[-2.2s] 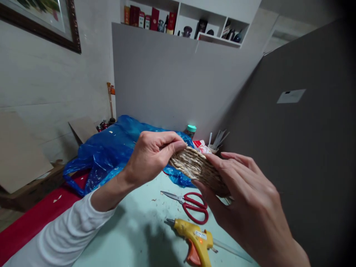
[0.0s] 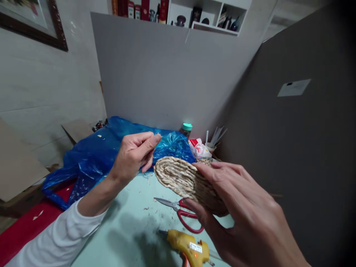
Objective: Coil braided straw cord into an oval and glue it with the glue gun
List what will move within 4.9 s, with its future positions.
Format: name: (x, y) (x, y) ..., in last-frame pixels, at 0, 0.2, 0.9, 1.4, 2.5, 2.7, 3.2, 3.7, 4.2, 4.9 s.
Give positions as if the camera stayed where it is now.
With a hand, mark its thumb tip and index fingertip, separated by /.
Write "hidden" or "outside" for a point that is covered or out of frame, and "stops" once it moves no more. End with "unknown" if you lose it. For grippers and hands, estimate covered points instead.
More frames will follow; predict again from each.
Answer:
coiled straw oval with braided cord: (189, 183) (187, 183) (188, 180) (186, 181) (198, 173) (198, 172) (203, 166) (206, 162) (205, 162) (206, 165)
left hand: (164, 135)/(148, 155) (170, 142)/(159, 158) (169, 150)/(170, 148) (159, 137)/(148, 157) (157, 132)/(147, 152) (161, 136)/(153, 155) (168, 144)/(170, 143) (177, 156)/(174, 158) (181, 159)/(169, 172) (176, 152)/(184, 144)
right hand: (196, 190)/(196, 169) (194, 191)/(194, 171) (192, 192)/(194, 171) (190, 190)/(192, 168) (195, 185)/(208, 157) (191, 183)/(209, 154) (200, 178)/(216, 151) (204, 175)/(220, 150) (206, 173)/(226, 149) (207, 173)/(221, 152)

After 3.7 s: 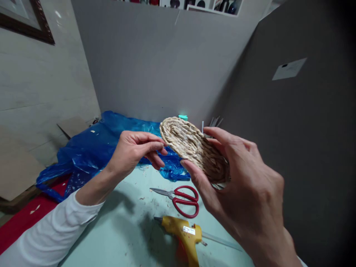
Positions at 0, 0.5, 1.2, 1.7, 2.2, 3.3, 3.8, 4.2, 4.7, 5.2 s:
coiled straw oval with braided cord: (194, 148) (193, 147) (191, 148) (172, 154) (167, 158) (180, 174) (189, 184) (196, 205) (180, 219) (162, 184)
left hand: (167, 144)/(164, 147) (171, 148)/(160, 161) (162, 139)/(171, 131) (163, 136)/(169, 129) (163, 139)/(168, 134) (168, 178)/(188, 164) (179, 190)/(201, 170) (180, 196)/(205, 191) (170, 215)/(188, 207) (165, 196)/(163, 180)
right hand: (190, 159)/(206, 133) (191, 157)/(209, 131) (192, 157)/(203, 133) (175, 163)/(182, 142) (171, 165)/(178, 144) (189, 186)/(190, 168) (197, 199)/(204, 176) (236, 200)/(219, 194) (205, 201)/(195, 199) (213, 215)/(212, 216)

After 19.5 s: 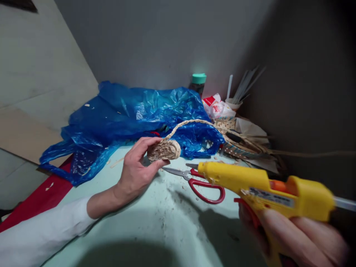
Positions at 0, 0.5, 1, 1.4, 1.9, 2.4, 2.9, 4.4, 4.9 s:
coiled straw oval with braided cord: (164, 150) (161, 145) (180, 178) (188, 192) (188, 188) (182, 181) (179, 177) (172, 167) (177, 179)
yellow hot glue gun: hidden (192, 213) (200, 220) stops
left hand: (165, 158)/(163, 143) (166, 155)/(163, 136) (176, 182)/(184, 161) (184, 199)/(195, 179) (182, 195)/(194, 177) (181, 187)/(185, 170) (180, 182)/(182, 166) (176, 173)/(172, 158) (179, 179)/(181, 159)

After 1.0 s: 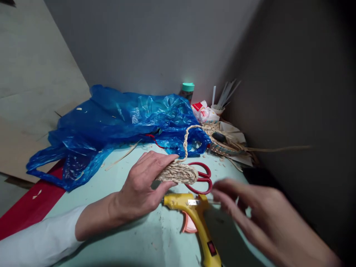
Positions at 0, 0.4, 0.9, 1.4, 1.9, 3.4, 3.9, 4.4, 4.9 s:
coiled straw oval with braided cord: (176, 174) (183, 186) (182, 182) (178, 177) (175, 173) (169, 165) (173, 174) (173, 211) (172, 209)
left hand: (173, 177)/(179, 158) (179, 192)/(188, 173) (178, 189)/(187, 172) (177, 182)/(180, 167) (175, 178)/(177, 164) (172, 171)/(168, 157) (175, 175)/(176, 158) (181, 186)/(183, 171) (180, 187)/(183, 177)
right hand: (214, 192)/(214, 197) (203, 169)/(194, 168) (214, 175)/(209, 175) (210, 176)/(205, 174) (209, 177)/(202, 175) (194, 177)/(187, 156) (201, 170)/(187, 160) (194, 182)/(182, 176) (195, 182)/(191, 187)

